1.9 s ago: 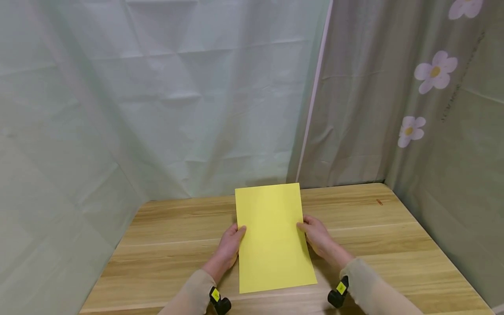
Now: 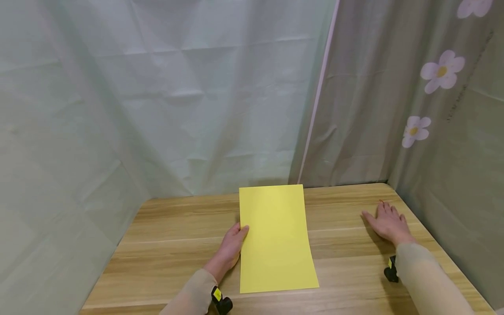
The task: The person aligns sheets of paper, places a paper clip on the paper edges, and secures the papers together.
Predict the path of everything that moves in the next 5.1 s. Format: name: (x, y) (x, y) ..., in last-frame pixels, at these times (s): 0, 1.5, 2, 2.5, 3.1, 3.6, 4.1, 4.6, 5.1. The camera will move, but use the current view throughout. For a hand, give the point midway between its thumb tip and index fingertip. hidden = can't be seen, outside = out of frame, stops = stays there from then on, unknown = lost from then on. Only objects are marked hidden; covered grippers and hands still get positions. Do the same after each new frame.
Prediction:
right hand: (365, 208) (362, 208) (356, 209) (343, 212) (325, 221) (320, 230) (317, 234) (326, 221) (320, 223)

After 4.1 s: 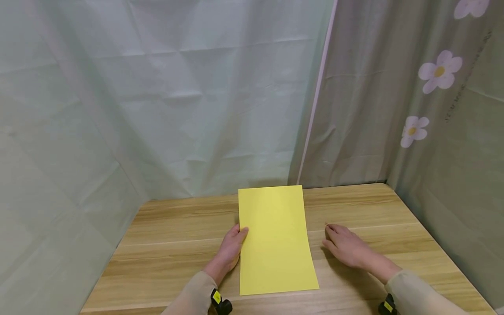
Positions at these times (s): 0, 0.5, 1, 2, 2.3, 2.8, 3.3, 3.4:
red paper clip: (326, 225) (328, 224) hidden hidden hidden (326, 213) (326, 203) (326, 200)
right hand: (317, 234) (325, 221) (319, 224) (319, 224) (320, 221) (319, 214) (319, 200) (319, 198)

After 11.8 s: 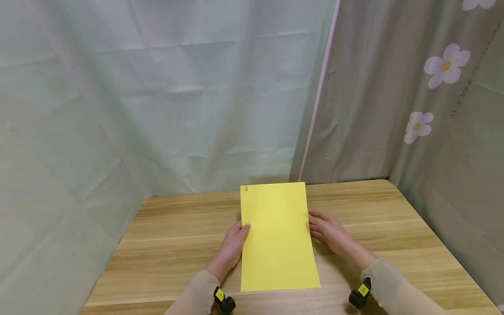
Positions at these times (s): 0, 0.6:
right hand: (302, 215) (294, 224)

